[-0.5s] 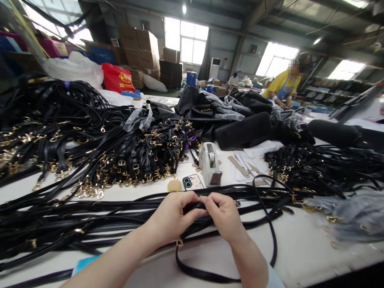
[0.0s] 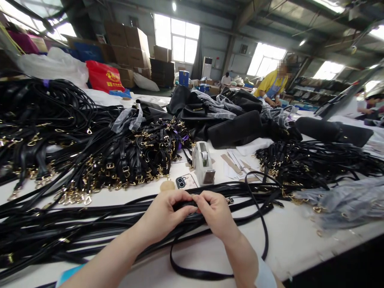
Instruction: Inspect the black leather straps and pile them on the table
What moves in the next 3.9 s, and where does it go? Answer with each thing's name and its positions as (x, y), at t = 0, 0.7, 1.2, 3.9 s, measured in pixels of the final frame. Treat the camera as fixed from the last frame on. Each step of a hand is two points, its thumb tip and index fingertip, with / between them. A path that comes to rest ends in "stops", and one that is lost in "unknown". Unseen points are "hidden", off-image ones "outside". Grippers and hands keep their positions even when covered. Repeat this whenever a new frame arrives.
black leather strap with gold clasps: (193, 203) (194, 205) (192, 207) (159, 189)
right hand: (194, 195)/(200, 212) (191, 204)/(196, 213) (193, 208)/(198, 215) (183, 223)/(181, 195)

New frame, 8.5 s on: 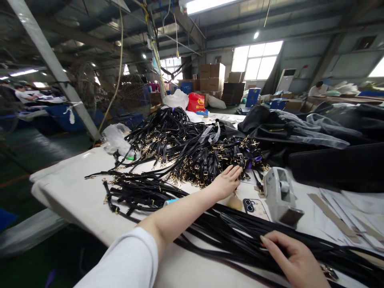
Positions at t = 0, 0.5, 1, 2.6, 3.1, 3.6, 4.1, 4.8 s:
long black leather strap: (267, 239) (313, 229) (295, 231) (288, 232) (291, 239) (291, 236) (344, 256) (305, 239)
short black strap with gold buckle: hidden (261, 196) (246, 216) hidden (280, 237) (265, 241) (252, 245) (251, 246)
left hand: (236, 187)/(240, 187) (269, 206)/(267, 208) (266, 197)/(247, 211) unknown
right hand: (263, 242)/(265, 254) (321, 236)/(315, 241) (299, 232)/(296, 240) (293, 234)/(282, 232) (300, 242)/(287, 241) (303, 237)/(295, 238) outside/(346, 240) (315, 238)/(293, 228)

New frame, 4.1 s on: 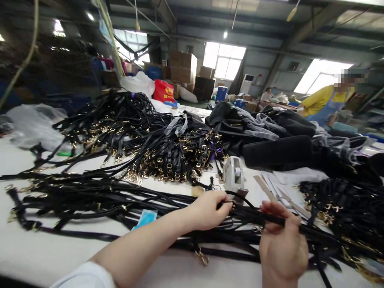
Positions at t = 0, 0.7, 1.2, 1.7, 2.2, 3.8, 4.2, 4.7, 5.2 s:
long black leather strap: (267, 217) (246, 211) (250, 221) (275, 221) (240, 215) (231, 217) (239, 209) (235, 212) (237, 215)
short black strap with gold buckle: (207, 226) (206, 227) (205, 228) (207, 222) (216, 220) (219, 214) (210, 196) (212, 202) (218, 212)
left hand: (232, 205)/(229, 212) (233, 211)/(227, 214) (231, 212)/(228, 214) (239, 223)/(234, 215) (242, 225)/(237, 218) (232, 205)/(230, 212) (210, 205)/(210, 202) (223, 216)/(220, 207) (232, 227)/(226, 216)
right hand: (290, 216)/(269, 205) (252, 208)/(240, 204) (243, 216)/(234, 205) (300, 218)/(266, 208) (246, 211)/(243, 224) (227, 220)/(224, 208) (251, 210)/(242, 212) (238, 214)/(242, 234) (238, 217)/(242, 234)

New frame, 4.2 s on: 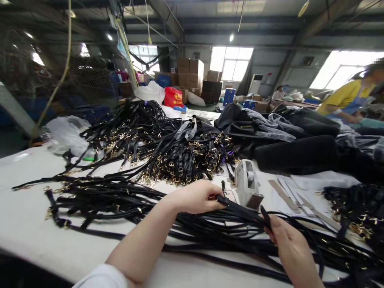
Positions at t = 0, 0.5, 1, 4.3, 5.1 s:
long black leather strap: (255, 217) (251, 220) (252, 223) (201, 163) (197, 151)
short black strap with gold buckle: (223, 202) (226, 208) (232, 218) (228, 213) (210, 183)
left hand: (224, 211)/(223, 207) (238, 223)/(234, 213) (248, 236)/(241, 223) (207, 167)/(213, 173) (242, 224)/(229, 232)
right hand: (269, 219)/(258, 220) (254, 222)/(259, 244) (255, 225)/(259, 244) (257, 234)/(247, 209) (247, 230)/(244, 240)

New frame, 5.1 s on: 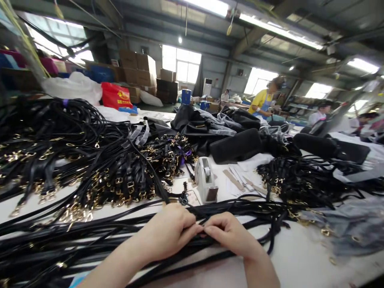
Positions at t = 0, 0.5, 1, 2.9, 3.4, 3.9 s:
long black leather strap: (202, 229) (218, 225) (178, 224) (183, 226) (208, 198) (207, 202)
short black strap with gold buckle: hidden hidden hidden hidden (176, 199) (152, 208)
right hand: (204, 230)/(203, 240) (216, 228)/(220, 232) (296, 175)/(301, 177) unknown

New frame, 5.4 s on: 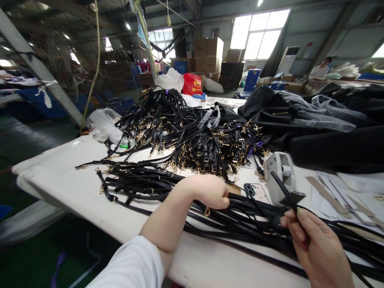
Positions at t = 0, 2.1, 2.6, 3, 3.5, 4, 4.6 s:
long black leather strap: (295, 211) hidden hidden hidden (276, 213) (283, 214) (273, 206)
short black strap with gold buckle: (216, 201) (250, 190) (250, 187) (257, 191) (256, 190) (260, 205) (261, 212)
left hand: (226, 194)/(220, 200) (259, 190)/(284, 198) (261, 177)/(283, 195) (271, 181)/(294, 197) (267, 179)/(289, 192) (295, 205)/(300, 215) (287, 222)/(270, 218)

